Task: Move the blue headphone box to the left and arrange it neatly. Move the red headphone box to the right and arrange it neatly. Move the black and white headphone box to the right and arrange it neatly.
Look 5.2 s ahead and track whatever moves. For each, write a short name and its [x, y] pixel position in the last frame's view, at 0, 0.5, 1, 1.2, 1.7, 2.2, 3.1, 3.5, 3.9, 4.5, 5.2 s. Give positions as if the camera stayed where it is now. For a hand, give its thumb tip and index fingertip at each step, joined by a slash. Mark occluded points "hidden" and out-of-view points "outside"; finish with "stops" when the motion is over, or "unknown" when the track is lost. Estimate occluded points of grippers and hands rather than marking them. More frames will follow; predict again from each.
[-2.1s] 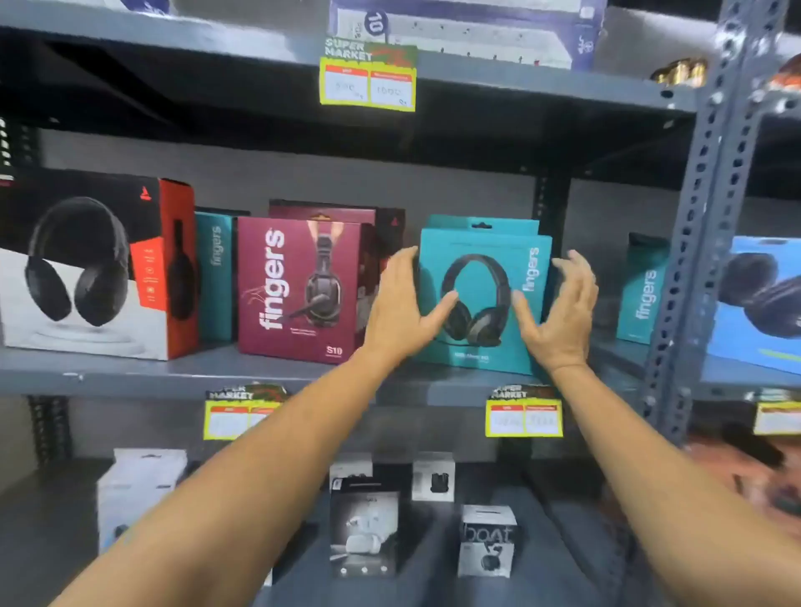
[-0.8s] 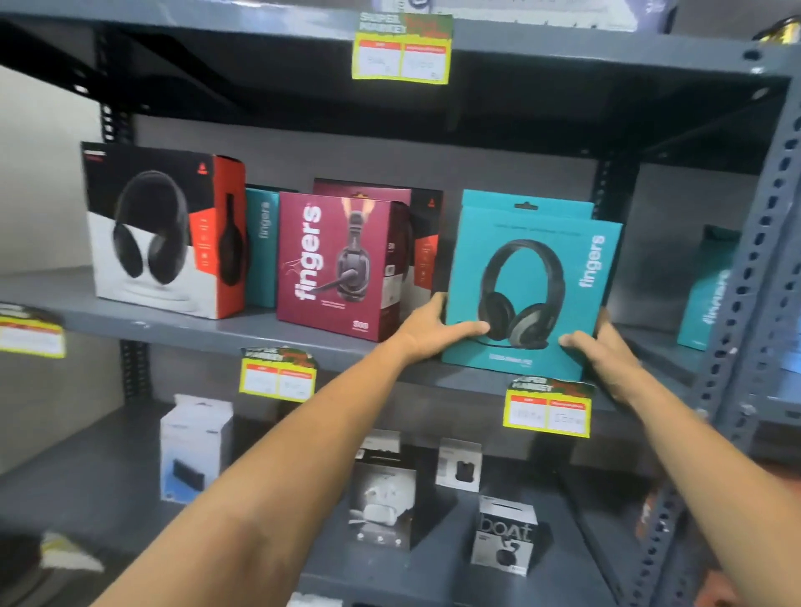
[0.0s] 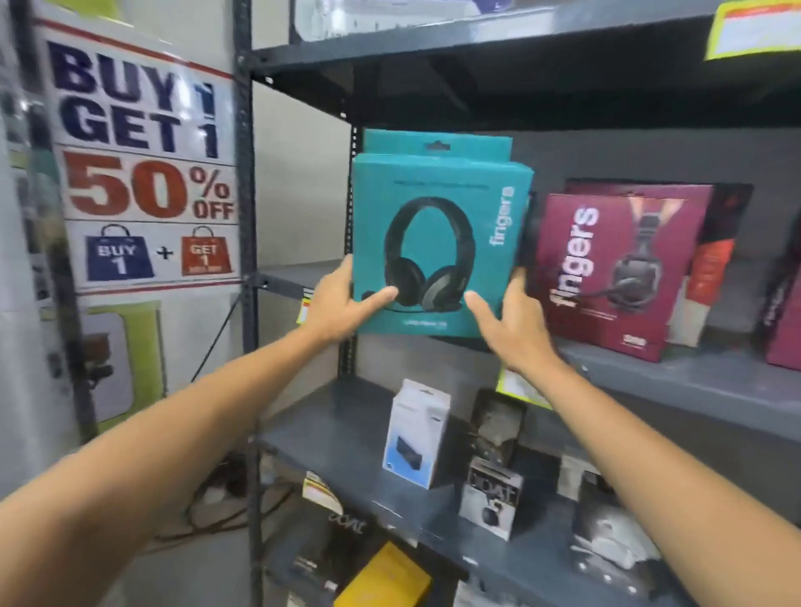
teal Fingers headphone box: [437, 240] [303, 210] [308, 225] stops
maroon Fingers headphone box: [616, 273] [616, 273] [616, 273] [616, 273] [616, 273] [615, 273] [729, 272] outside outside stops
left hand: [391, 286]/[377, 268] [273, 238]/[254, 222] [287, 265]/[259, 251] [309, 274]/[292, 279] [556, 291]/[526, 270] [576, 293]/[556, 282] [703, 306]/[663, 282] outside outside [551, 323]/[539, 332] [410, 255]/[375, 235]
right hand: [468, 293]/[496, 274] [331, 246]/[346, 251] [344, 269]/[351, 275] [371, 285]/[371, 288] [618, 317]/[644, 325] [644, 315]/[664, 295] [789, 320]/outside outside outside [642, 358]/[663, 372] [476, 271]/[493, 262]

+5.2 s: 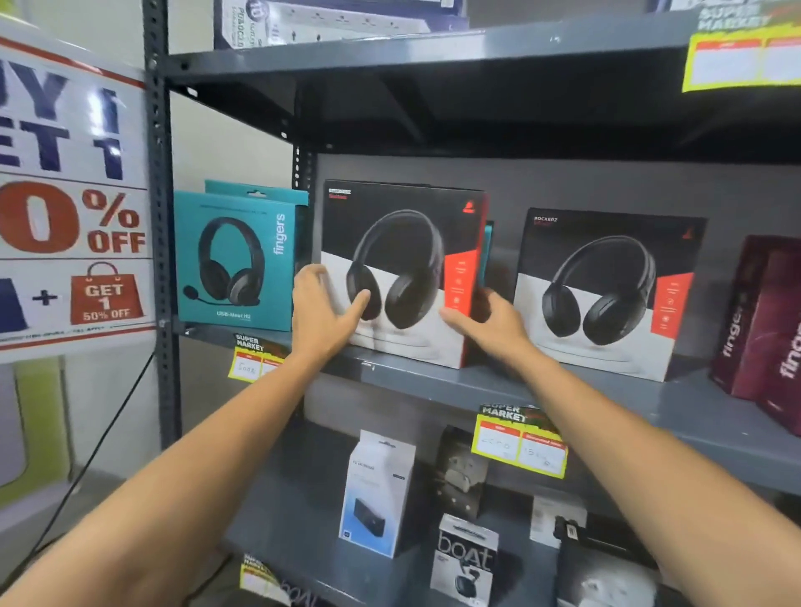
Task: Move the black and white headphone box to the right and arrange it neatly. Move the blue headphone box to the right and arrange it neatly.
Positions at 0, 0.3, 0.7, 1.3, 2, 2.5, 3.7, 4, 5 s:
teal Fingers headphone box: [238, 258] [238, 258] [238, 258] [238, 258] [238, 258] [238, 258] [281, 261] [369, 262] [415, 282]
black and white Rockerz headphone box: [399, 272] [443, 277] [447, 276] [527, 272] [610, 297] stops
left hand: [367, 294]/[325, 271] [385, 305]/[369, 290] [385, 286]/[378, 294] [468, 305]/[448, 296] [546, 327]/[513, 312] [463, 360]/[437, 358] [276, 280]/[231, 261] [365, 288]/[317, 264] [399, 323]/[398, 305]
right hand: [442, 311]/[459, 299] [494, 321]/[500, 303] [504, 303]/[505, 304] [595, 320]/[603, 302] [672, 348]/[680, 331] [557, 383]/[600, 407] [309, 283]/[323, 298] [390, 288]/[426, 300] [420, 313]/[448, 309]

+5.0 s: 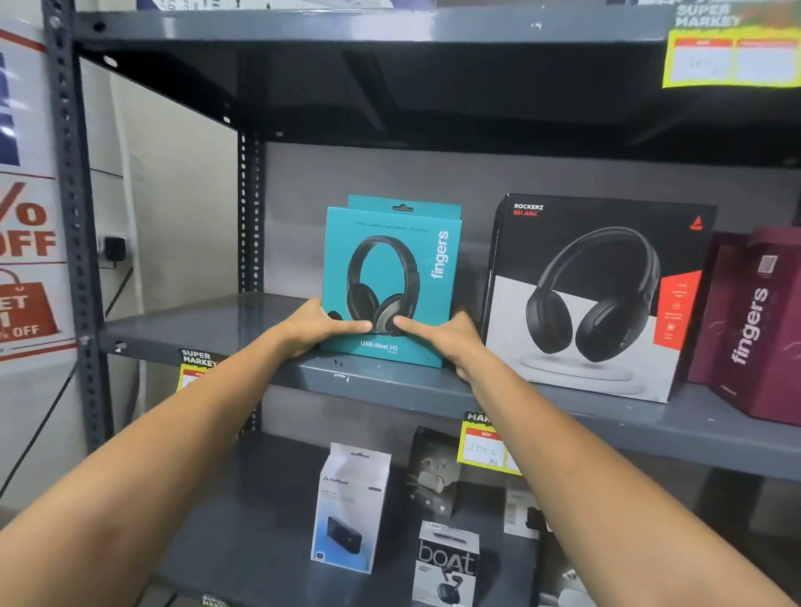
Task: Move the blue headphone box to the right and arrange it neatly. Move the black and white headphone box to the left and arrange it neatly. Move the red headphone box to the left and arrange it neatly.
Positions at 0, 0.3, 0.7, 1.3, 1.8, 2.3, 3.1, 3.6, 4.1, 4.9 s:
maroon Fingers headphone box: [763, 328] [763, 328] [763, 328] [763, 328] [763, 328] [763, 328] [763, 328] [763, 328] outside outside
black and white Rockerz headphone box: [596, 295] [596, 295] [596, 295] [596, 295] [580, 293] [600, 295] [610, 295] stops
left hand: [372, 328]/[368, 307] [371, 328]/[368, 309] [374, 333]/[367, 314] [512, 366]/[476, 344] [553, 350]/[526, 328] [572, 349]/[524, 321] [550, 345]/[513, 325] [526, 374]/[497, 381] outside/[760, 365] outside/[752, 349]
right hand: [394, 317]/[421, 310] [398, 316]/[430, 311] [400, 321]/[424, 322] [593, 381]/[615, 356] [617, 357]/[620, 338] [625, 366]/[627, 344] [640, 364]/[644, 340] [677, 405]/[688, 391] outside outside

